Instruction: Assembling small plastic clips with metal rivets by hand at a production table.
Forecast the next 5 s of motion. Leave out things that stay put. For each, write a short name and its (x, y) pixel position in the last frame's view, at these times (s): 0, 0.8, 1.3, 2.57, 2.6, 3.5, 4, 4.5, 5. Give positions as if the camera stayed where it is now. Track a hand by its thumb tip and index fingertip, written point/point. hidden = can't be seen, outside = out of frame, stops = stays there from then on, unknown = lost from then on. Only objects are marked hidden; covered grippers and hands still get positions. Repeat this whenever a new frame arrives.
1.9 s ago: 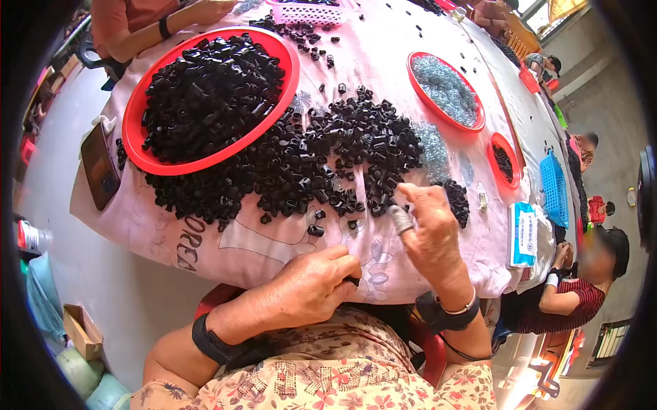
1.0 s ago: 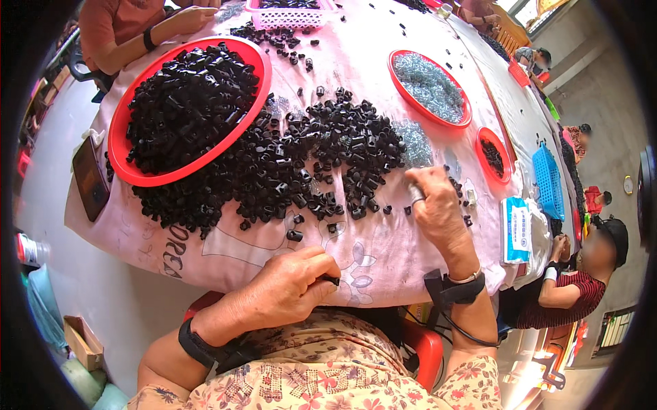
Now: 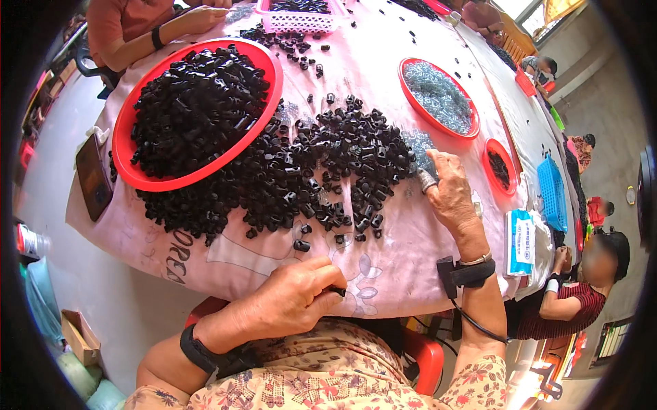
black plastic clip housing: (337, 291) (338, 290) (339, 286) (342, 286) (342, 280) (332, 257) (341, 263) (340, 272) (340, 271)
left hand: (337, 299)/(342, 287) (336, 296)/(341, 287) (336, 293)/(343, 283) (339, 293)/(343, 283) (339, 290)/(343, 281) (332, 265)/(335, 260) (340, 273)/(340, 269) stops
right hand: (423, 174)/(431, 151) (424, 175)/(430, 167) (372, 181)/(371, 178) (382, 275)/(382, 251) (381, 277)/(380, 251) (379, 300)/(372, 285) (352, 310)/(340, 290) (333, 294)/(329, 278) (338, 301)/(333, 287)

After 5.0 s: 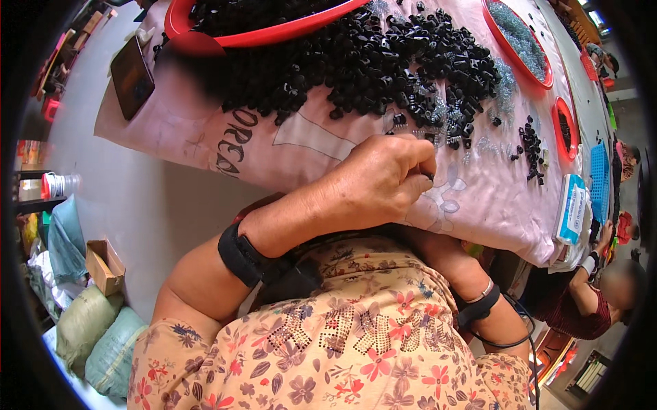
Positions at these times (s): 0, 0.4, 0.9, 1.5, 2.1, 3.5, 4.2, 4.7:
small metal spring: hidden hidden hidden hidden hidden hidden (481, 168) (469, 159)

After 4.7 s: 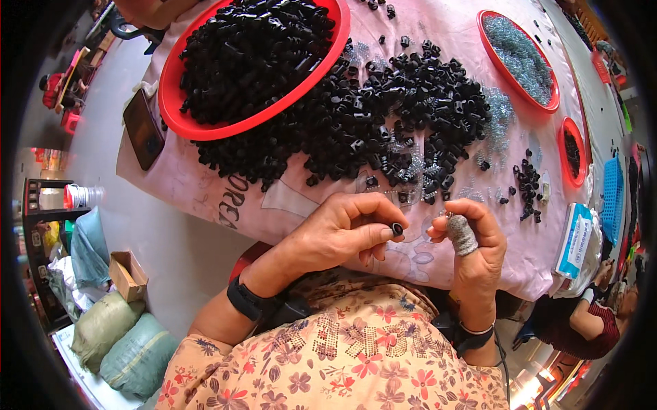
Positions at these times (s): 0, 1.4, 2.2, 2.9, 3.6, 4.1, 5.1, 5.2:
black plastic clip housing: (396, 230) (406, 237) (404, 236) (402, 245) (391, 282) (395, 268) (403, 234) (403, 234)
small black plastic clip insert: hidden hidden hidden hidden (447, 197) (447, 198) (413, 226) (412, 226)
small metal spring: (445, 213) (417, 233) (413, 235) hidden hidden hidden hidden hidden
left hand: (393, 231)/(403, 227) (394, 221)/(407, 233) (397, 233)/(407, 235) (399, 249)/(407, 246) (388, 288)/(395, 282) (392, 277)/(397, 272) (398, 236)/(407, 236) (398, 236)/(406, 236)
right hand: (453, 224)/(449, 206) (423, 243)/(422, 226) (423, 252)/(420, 224) (418, 259)/(408, 235) (463, 225)/(462, 204) (451, 210)/(456, 194) (421, 238)/(419, 220) (420, 238)/(419, 220)

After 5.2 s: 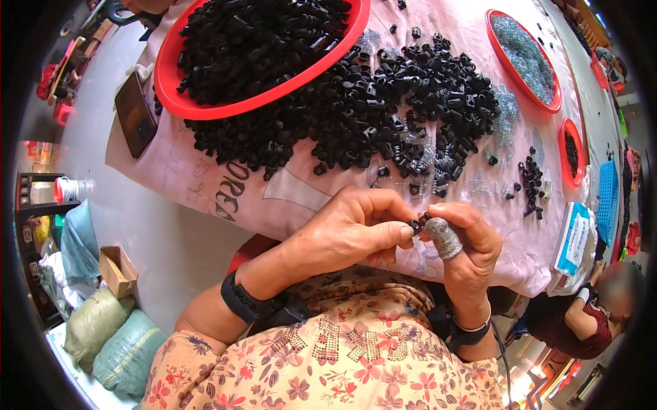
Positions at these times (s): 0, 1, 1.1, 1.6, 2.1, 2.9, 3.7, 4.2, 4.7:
black plastic clip housing: (415, 227) (416, 223) (417, 220) (421, 227) (420, 231) (420, 245) (419, 245) (419, 229) hidden
left hand: (411, 228)/(417, 228) (411, 225)/(418, 226) (413, 226)/(420, 225) (417, 234)/(422, 231) (414, 240)/(414, 240) (416, 256)/(415, 252) (419, 240)/(414, 254) (408, 234)/(408, 233) outside
right hand: (431, 231)/(431, 212) (423, 231)/(425, 211) (421, 233)/(423, 213) (418, 247)/(424, 220) (412, 252)/(425, 224) (418, 253)/(433, 251) (410, 254)/(431, 250) (415, 248)/(430, 241) (426, 236)/(433, 235)

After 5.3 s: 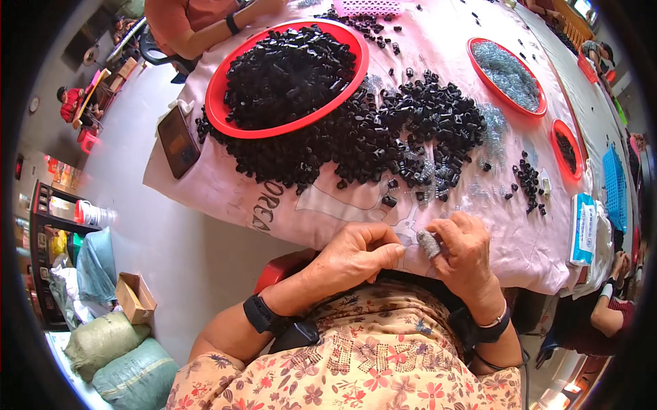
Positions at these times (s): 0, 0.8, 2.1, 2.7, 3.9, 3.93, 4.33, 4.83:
black plastic clip housing: (389, 201) (392, 203) (399, 232) (396, 229) (382, 213) stops
left hand: (404, 247)/(401, 258) (376, 209)/(382, 209) (389, 226)/(399, 224) (399, 235)/(403, 223) (377, 218)/(384, 212) stops
right hand: (433, 243)/(434, 229) (407, 222)/(399, 196) (421, 257)/(415, 232) (415, 254)/(410, 234) (422, 247)/(418, 224) (421, 249)/(416, 225) (486, 212)/(489, 191) (478, 217)/(474, 200)

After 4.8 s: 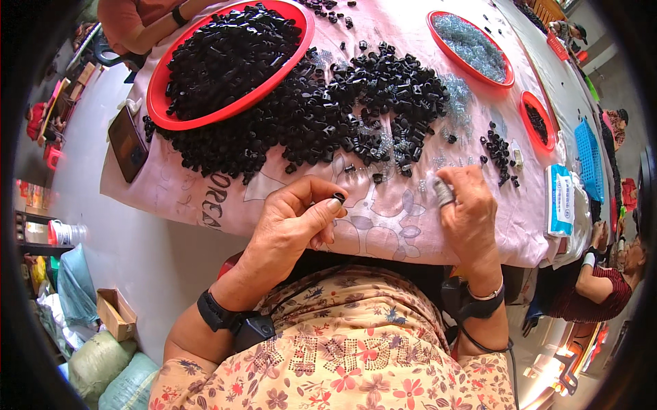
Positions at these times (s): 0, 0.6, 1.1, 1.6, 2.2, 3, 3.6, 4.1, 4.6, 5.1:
black plastic clip housing: (338, 198) (339, 200) (342, 200) (342, 200) (344, 199) (343, 199) (344, 196) (337, 191) (332, 186) (330, 182)
left hand: (334, 202)/(341, 197) (335, 204)/(343, 198) (340, 203)/(346, 199) (341, 204)/(348, 201) (345, 203)/(351, 201) (345, 205)/(351, 199) (346, 202)/(352, 197) (339, 196)/(346, 192) (333, 190)/(339, 187) (327, 186)/(335, 183)
right hand: (447, 192)/(440, 174) (468, 184)/(464, 167) (420, 202)/(412, 179) (431, 192)/(423, 169) (411, 200)/(398, 175) (415, 196)/(404, 172) (388, 161)/(369, 134) (378, 199)/(355, 174) (386, 224)/(372, 207) (390, 225)/(383, 213)

